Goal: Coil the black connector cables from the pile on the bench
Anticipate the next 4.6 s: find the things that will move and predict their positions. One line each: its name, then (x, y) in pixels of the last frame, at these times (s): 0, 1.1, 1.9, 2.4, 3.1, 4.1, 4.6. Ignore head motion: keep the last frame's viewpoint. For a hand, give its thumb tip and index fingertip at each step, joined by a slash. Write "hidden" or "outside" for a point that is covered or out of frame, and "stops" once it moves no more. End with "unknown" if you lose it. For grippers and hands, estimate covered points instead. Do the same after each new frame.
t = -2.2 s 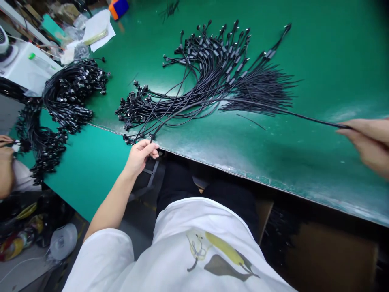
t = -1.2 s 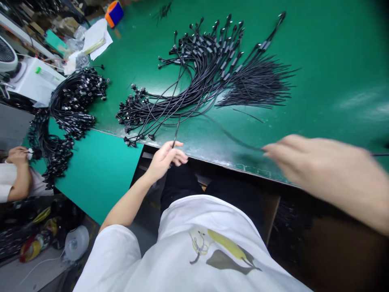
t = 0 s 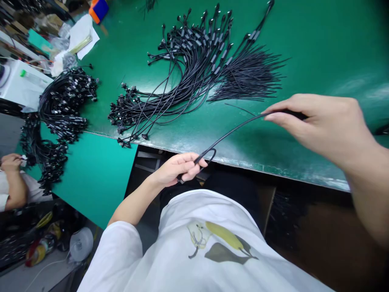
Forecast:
black connector cable: (222, 139) (178, 123) (202, 141) (203, 155) (211, 160) (219, 150) (222, 151)
left hand: (195, 161)/(203, 165) (160, 133)/(169, 126) (195, 146)/(199, 160) (199, 156)/(203, 160) (204, 163)/(219, 170) (215, 149)/(222, 164) (227, 154)/(226, 161)
right hand: (264, 116)/(262, 115) (256, 141)/(245, 136) (218, 127)/(216, 145) (201, 136)/(211, 142) (205, 136)/(218, 140) (216, 118)/(219, 131) (235, 106)/(223, 131)

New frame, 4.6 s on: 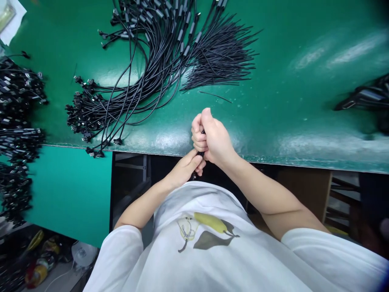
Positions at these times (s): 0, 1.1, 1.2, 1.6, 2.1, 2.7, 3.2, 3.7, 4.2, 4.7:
black connector cable: (201, 153) (185, 142) (186, 142) (185, 155) (188, 162) (184, 150) (186, 169) (179, 160) (177, 163) (181, 162)
black twist tie: (216, 96) (181, 142) hidden hidden hidden hidden hidden hidden hidden hidden
left hand: (206, 155)/(206, 159) (185, 146)/(191, 141) (187, 146)/(192, 142) (188, 155)/(196, 149) (188, 157)/(190, 164) (182, 160)/(193, 164) (185, 184)/(190, 192) (180, 169)/(181, 146) (176, 159)/(189, 147) (181, 154)/(191, 158)
right hand: (206, 104)/(198, 130) (191, 153)/(189, 157) (190, 158)/(182, 161) (189, 165)/(182, 157) (191, 159)/(197, 161) (185, 159)/(195, 167) (186, 162)/(199, 172) (182, 167)/(191, 174) (195, 149)/(193, 144) (194, 146)/(191, 135)

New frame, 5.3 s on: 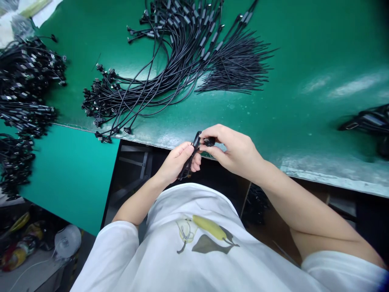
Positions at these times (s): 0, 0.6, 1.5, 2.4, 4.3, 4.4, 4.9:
black connector cable: (192, 154) (200, 149) (352, 103) hidden hidden hidden hidden
black connector cable: hidden hidden hidden (154, 100) (203, 147) (181, 177) (179, 129)
left hand: (197, 145)/(198, 152) (204, 139)/(207, 145) (161, 132)/(156, 116) (121, 148)/(124, 135) (125, 145)/(131, 147) (149, 152)/(154, 148) (149, 146)/(155, 153)
right hand: (204, 145)/(199, 141) (211, 140)/(205, 118) (343, 126)/(351, 108) (147, 120)/(141, 115) (222, 152)/(224, 152) (197, 175)/(198, 177) (229, 121)/(228, 117)

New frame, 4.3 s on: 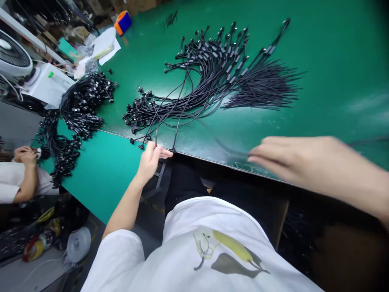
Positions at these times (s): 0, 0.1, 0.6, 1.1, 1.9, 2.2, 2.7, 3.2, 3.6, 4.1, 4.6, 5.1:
black connector cable: (234, 152) (212, 178) (211, 135) (199, 135) (192, 134) (213, 148) (219, 146) (222, 161) (221, 170) (222, 155) (214, 146) (217, 149)
left hand: (160, 146)/(163, 149) (182, 153)/(185, 151) (184, 147)/(188, 154) (192, 139)/(198, 143) (183, 140)/(191, 140) (226, 160)/(224, 168) (213, 152)/(213, 166) (226, 177)/(222, 164) (219, 157)/(227, 178) (226, 157)/(221, 167) (222, 148)/(216, 159) (222, 151)/(217, 161)
right hand: (255, 158)/(255, 160) (230, 176)/(229, 180) (261, 130)/(259, 128) (243, 170)/(238, 176) (252, 160)/(260, 167) (227, 160)/(229, 164) (237, 136)/(233, 154) (227, 142)/(225, 147) (231, 136)/(222, 140) (239, 130)/(235, 128) (275, 101)/(276, 101) (295, 103)/(296, 103)

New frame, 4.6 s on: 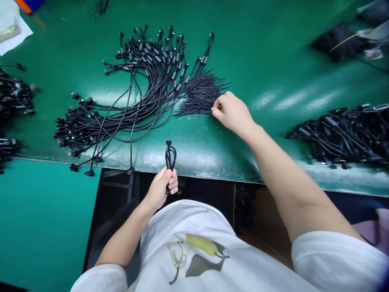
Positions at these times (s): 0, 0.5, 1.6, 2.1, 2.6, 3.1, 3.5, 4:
black connector cable: (170, 165) (172, 169) (178, 173) (177, 173) (172, 183) (174, 189) (181, 175) (172, 174)
left hand: (176, 168)/(174, 177) (176, 172)/(175, 180) (182, 177)/(189, 171) (181, 177)/(182, 180) (168, 178)/(173, 173) (172, 177)/(179, 179) (173, 180)/(180, 175) (179, 180)/(181, 175)
right hand: (213, 109)/(213, 109) (226, 113)/(227, 113) (183, 187)/(175, 183) (181, 177)/(182, 183) (175, 171)/(184, 180) (179, 189)/(180, 194) (185, 177)/(188, 182) (178, 176)/(184, 187)

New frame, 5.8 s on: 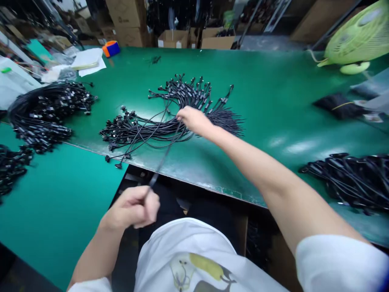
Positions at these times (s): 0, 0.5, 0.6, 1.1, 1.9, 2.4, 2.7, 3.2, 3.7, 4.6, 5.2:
black connector cable: (179, 127) (180, 120) (188, 164) (188, 167) (180, 171) (191, 169) (192, 176) (194, 187) (203, 189) (209, 180) (208, 179)
left hand: (143, 202)/(149, 214) (113, 162)/(120, 164) (137, 165)/(144, 162) (160, 180)/(165, 186) (186, 179)/(190, 179) (192, 182)/(190, 193) (189, 183)/(191, 188) (198, 181)/(204, 198) (207, 189)/(210, 199) (215, 186)/(210, 195) (215, 185)/(213, 192)
right hand: (179, 118)/(177, 120) (212, 127)/(212, 118) (200, 168)/(192, 162) (217, 160)/(217, 155) (193, 193)/(198, 197) (212, 156)/(207, 173) (214, 166)/(206, 174) (207, 153)/(197, 160) (220, 145)/(207, 159) (237, 142)/(217, 152) (233, 140)/(217, 155)

